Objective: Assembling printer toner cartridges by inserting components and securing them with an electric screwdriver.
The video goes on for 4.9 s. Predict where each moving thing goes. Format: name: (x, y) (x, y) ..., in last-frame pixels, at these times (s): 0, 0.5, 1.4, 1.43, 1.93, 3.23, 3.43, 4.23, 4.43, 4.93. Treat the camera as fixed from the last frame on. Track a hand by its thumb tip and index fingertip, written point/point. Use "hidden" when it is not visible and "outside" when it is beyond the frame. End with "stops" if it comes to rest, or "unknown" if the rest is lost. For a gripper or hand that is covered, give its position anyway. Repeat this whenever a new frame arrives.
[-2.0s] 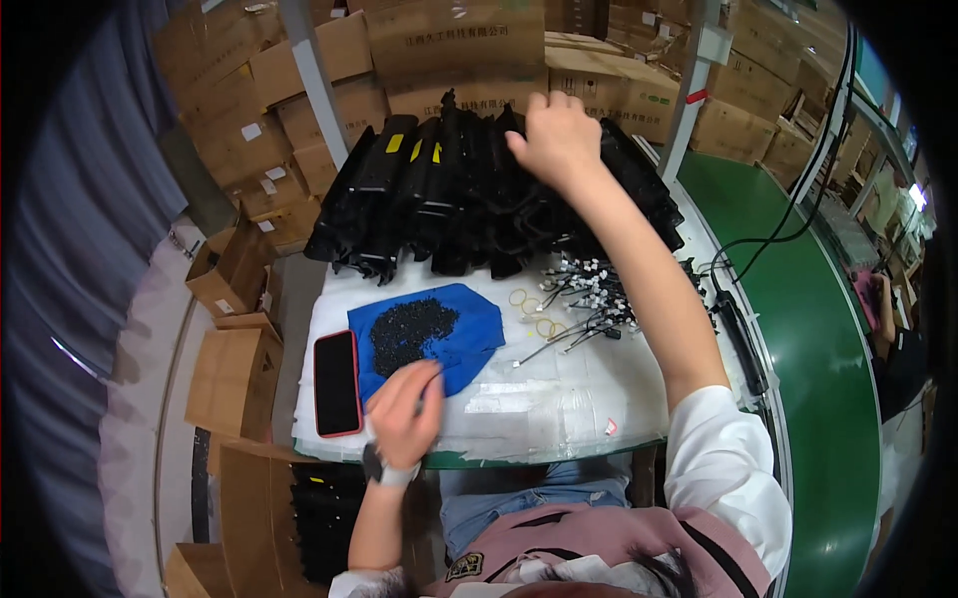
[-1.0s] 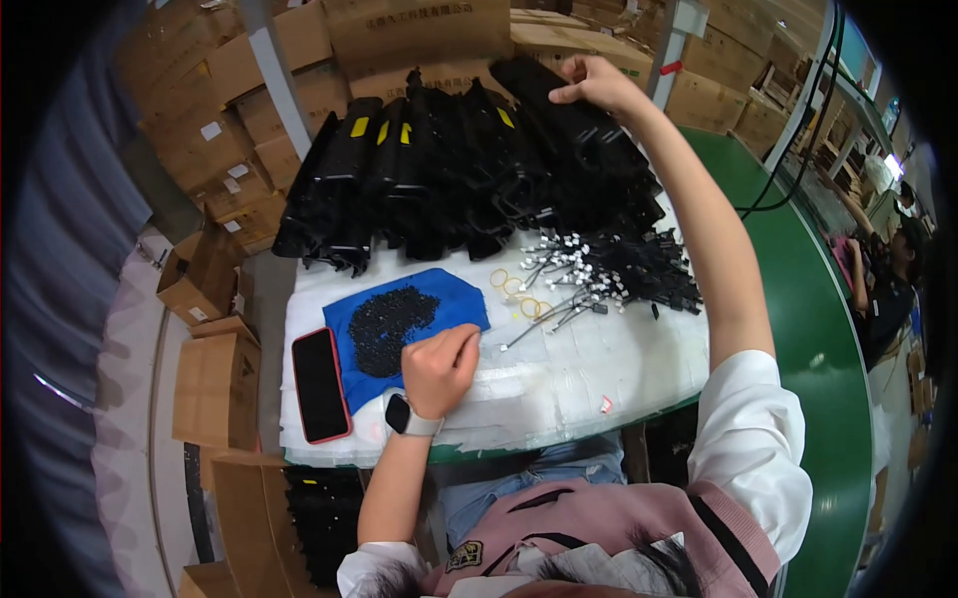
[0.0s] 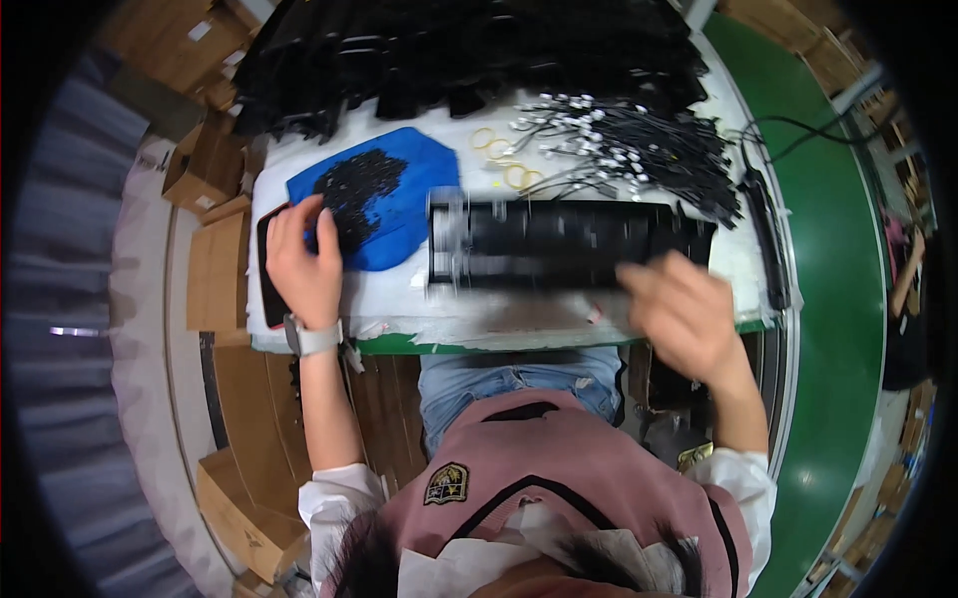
black electric screwdriver: (766, 239) (766, 239) (805, 333) (808, 337) (783, 354) (794, 393) (793, 389) (802, 373) (774, 218) (650, 82)
black plastic cartridge housing: (564, 260) (556, 289) (568, 292) stops
thin black wire with connector: hidden hidden hidden hidden hidden hidden (526, 153) (600, 204) (605, 206) (588, 216)
left hand: (329, 213)/(321, 200) (344, 194)/(336, 198) (627, 314)/(636, 309) (632, 318)/(641, 314) (618, 329)/(630, 319) (475, 140)/(472, 131) (492, 164)/(496, 147) (558, 208)/(555, 199) (561, 216)/(550, 210) (556, 223)/(555, 213)
right hand: (638, 310)/(640, 308) (635, 310)/(639, 295) (877, 358)/(879, 282) (874, 364)/(876, 293) (849, 399)/(852, 327) (833, 431)/(838, 377) (831, 431)/(837, 373) (818, 469)/(833, 375) (824, 310)/(778, 156) (574, 89)/(583, 60)

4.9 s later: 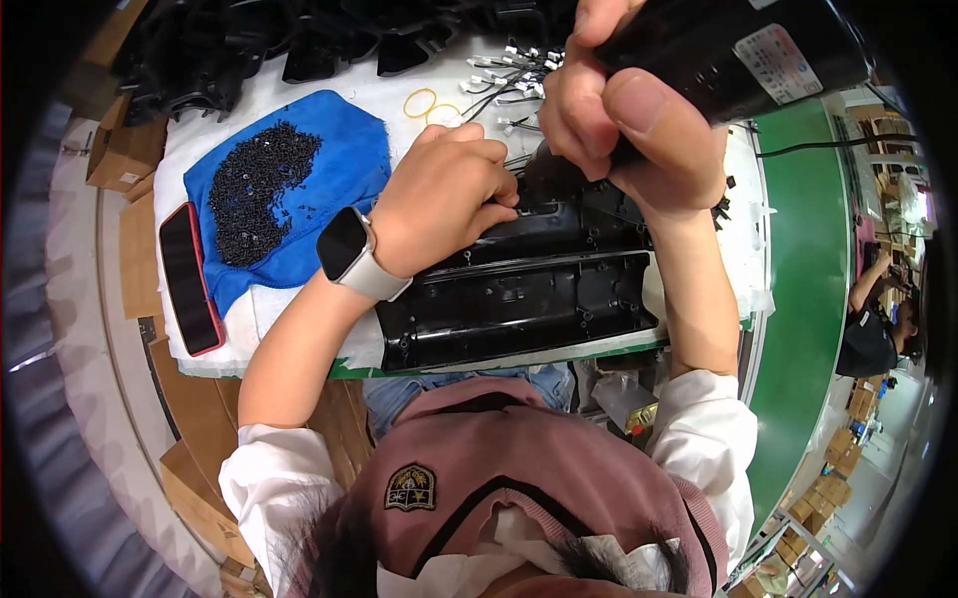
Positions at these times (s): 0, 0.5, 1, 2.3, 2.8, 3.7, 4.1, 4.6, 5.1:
black electric screwdriver: (689, 78) (674, 79) (665, 79) (736, 166) (769, 250) (707, 197) (679, 108) (639, 71) (641, 73)
left hand: (505, 214)/(505, 203) (508, 213)/(508, 205) (513, 215)/(511, 205) (275, 161)/(270, 162) (481, 235)/(479, 217) (490, 264)/(489, 251) (457, 211)/(456, 201) (445, 210)/(453, 195) unknown
right hand: (578, 79)/(587, 22) (555, 88)/(569, 30) (529, 156)/(558, 93) (679, 256)/(637, 73) unknown

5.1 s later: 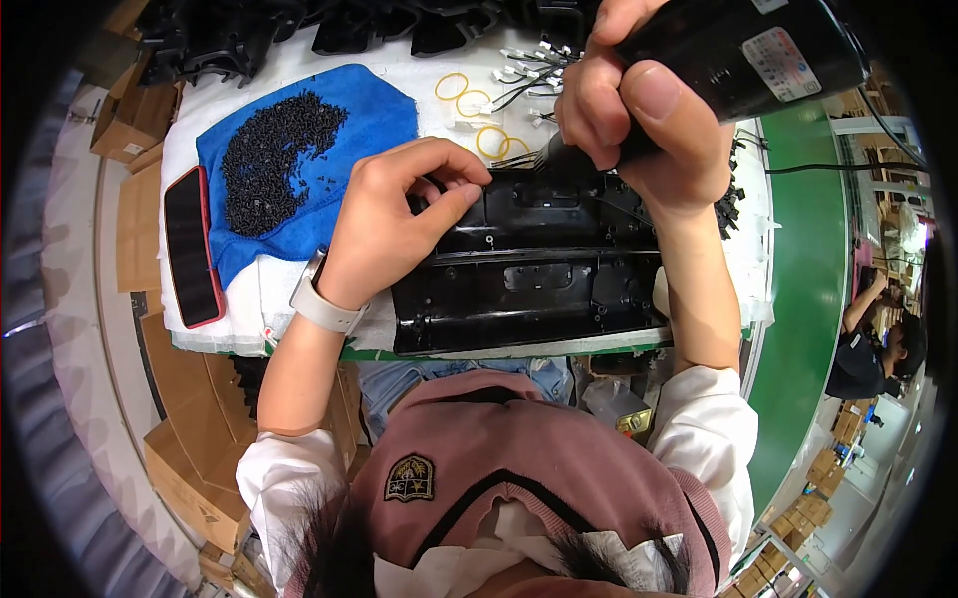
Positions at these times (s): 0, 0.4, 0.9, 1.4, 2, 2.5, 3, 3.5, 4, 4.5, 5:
black electric screwdriver: (696, 78) (658, 51) (707, 85) (760, 135) (766, 153) (746, 134) (897, 221) (901, 252) (898, 253) (899, 252) (900, 265)
thin black wire with connector: hidden hidden hidden hidden hidden hidden hidden (688, 111) (647, 40) (652, 64) (648, 19)
right hand: (599, 56)/(606, 21) (549, 56)/(571, 52) (722, 74)/(651, 0) (856, 128)/(761, 20) (857, 163)/(796, 43) (840, 108)/(796, 52) unknown

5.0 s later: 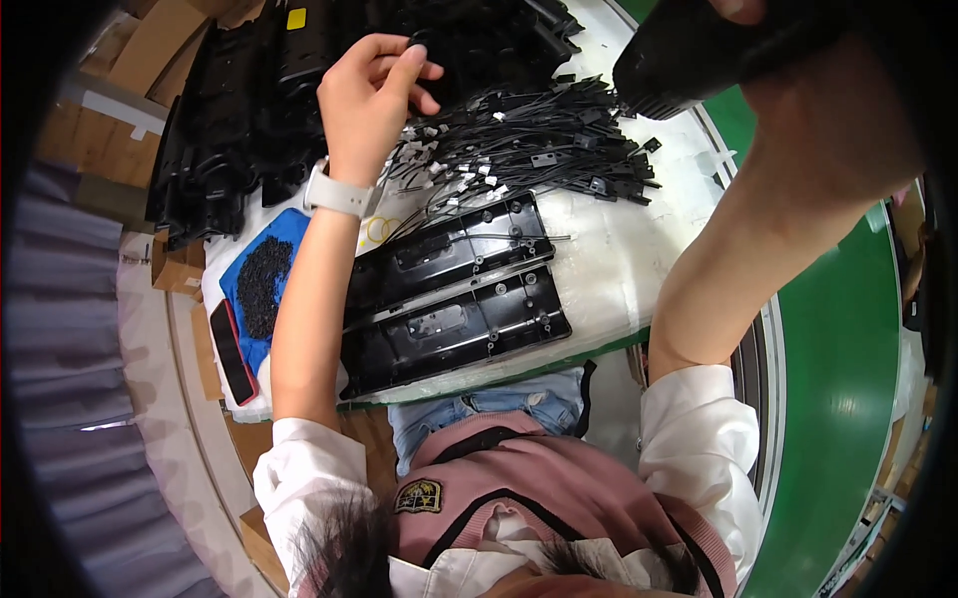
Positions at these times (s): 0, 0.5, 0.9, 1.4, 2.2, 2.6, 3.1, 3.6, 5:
black electric screwdriver: (718, 37) (689, 27) (650, 31) (577, 206) (295, 269) (316, 252) (326, 254) (242, 300) (333, 270)
thin black wire with connector: (419, 67) (405, 124) (342, 85) (413, 294) (453, 312) (454, 314) (450, 318) hidden hidden
left hand: (418, 50)/(418, 55) (388, 100)/(380, 97) (331, 66)/(329, 65) (402, 302)/(393, 294) (440, 330)/(429, 322) (440, 329)/(430, 321) (438, 329)/(430, 320) (317, 282)/(311, 272) (372, 326)/(372, 318)

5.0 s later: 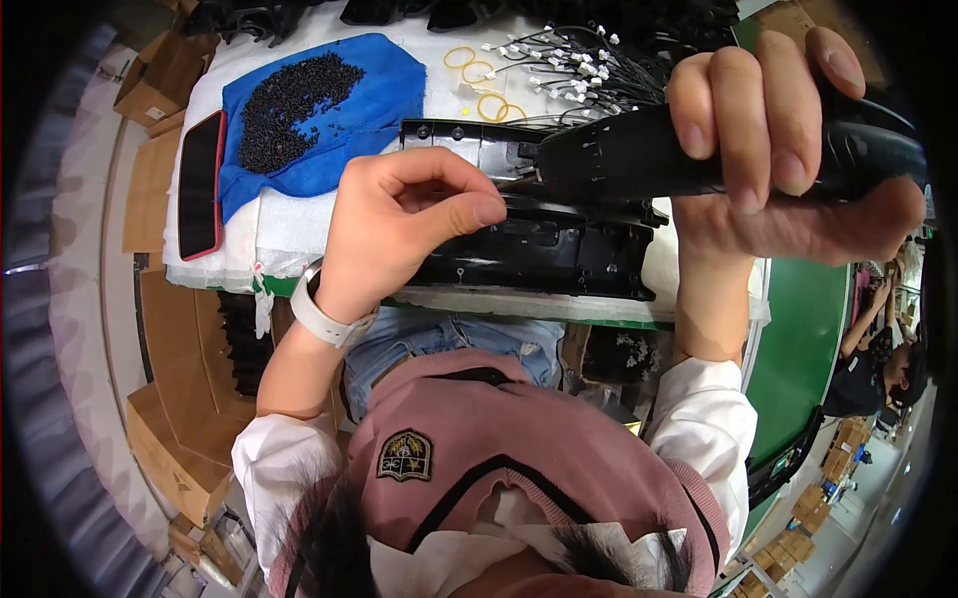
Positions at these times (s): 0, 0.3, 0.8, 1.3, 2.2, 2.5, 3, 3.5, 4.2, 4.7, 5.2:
black electric screwdriver: (726, 149) (716, 152) (702, 135) (646, 93) (637, 89) (660, 104) (779, 202) (767, 207) hidden hidden hidden
black plastic cartridge housing: (516, 154) (516, 154) (516, 154) (516, 154) (516, 154) (516, 154) (536, 185) (564, 243) (195, 378) (222, 318) (242, 316)
black plastic cartridge housing: (524, 251) (524, 251) (524, 251) (524, 251) (524, 251) (519, 247) (530, 155) (552, 222) (197, 371) (223, 318) (244, 317)
left hand: (488, 204)/(488, 194) (489, 204)/(484, 193) (509, 232)/(490, 203) (482, 303)/(487, 268) (484, 296)/(480, 270) (482, 294)/(486, 275) (500, 208)/(503, 178) (469, 228)/(497, 171) (225, 373)/(223, 369) (237, 316)/(239, 329) (270, 306)/(266, 310)
right hand: (902, 288)/(839, 58) (902, 278)/(829, 55) (868, 112)/outside (634, 106)/(549, 53) (519, 164)/(508, 105) (578, 158)/(543, 88) (765, 183)/(783, 162) (754, 202)/(783, 190) (389, 199)/(377, 197) (285, 266)/(277, 262) (286, 281)/(275, 278)

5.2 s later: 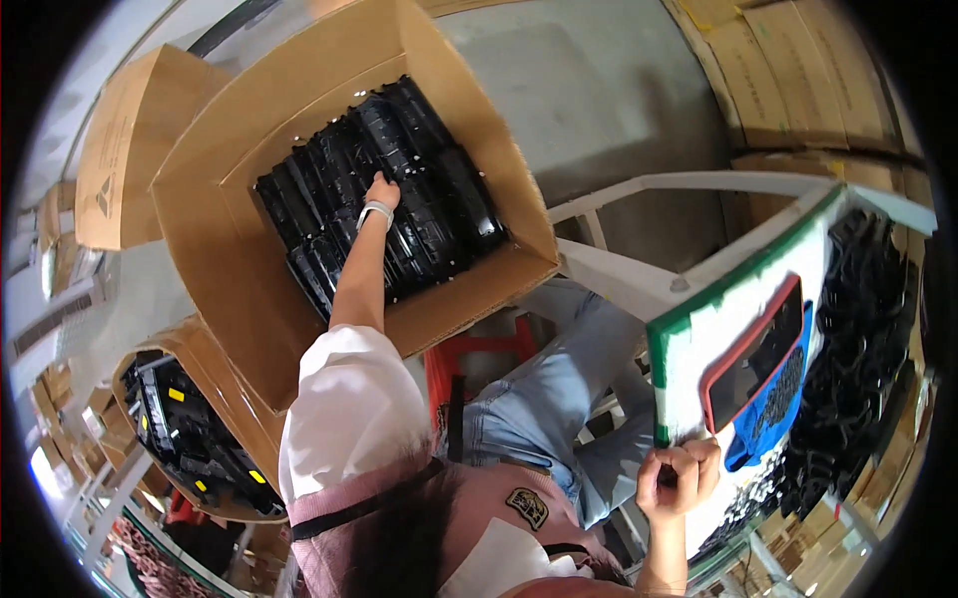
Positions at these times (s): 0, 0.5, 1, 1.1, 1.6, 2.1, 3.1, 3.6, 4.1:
black electric screwdriver: hidden (702, 560) (702, 560) (702, 560) (702, 560) (702, 560) (697, 544) outside outside
black plastic cartridge housing: hidden hidden hidden hidden (827, 451) (754, 528) (729, 506) stops
black plastic cartridge housing: hidden hidden hidden hidden (835, 459) (735, 531) (696, 527) stops
left hand: (392, 179)/(379, 171) (438, 111)/(428, 96) (733, 444)/(759, 434) (740, 465)/(753, 463) (742, 456)/(749, 455) (748, 460)/(756, 459) (789, 365)/(789, 352) (722, 538)/(729, 535) (685, 570)/(688, 570)
right hand: (656, 453)/(666, 456) (636, 461)/(656, 460) (822, 489)/(821, 493) (822, 466)/(821, 471) (829, 470)/(830, 469) (720, 556)/(726, 554) (699, 539)/(700, 544) outside outside

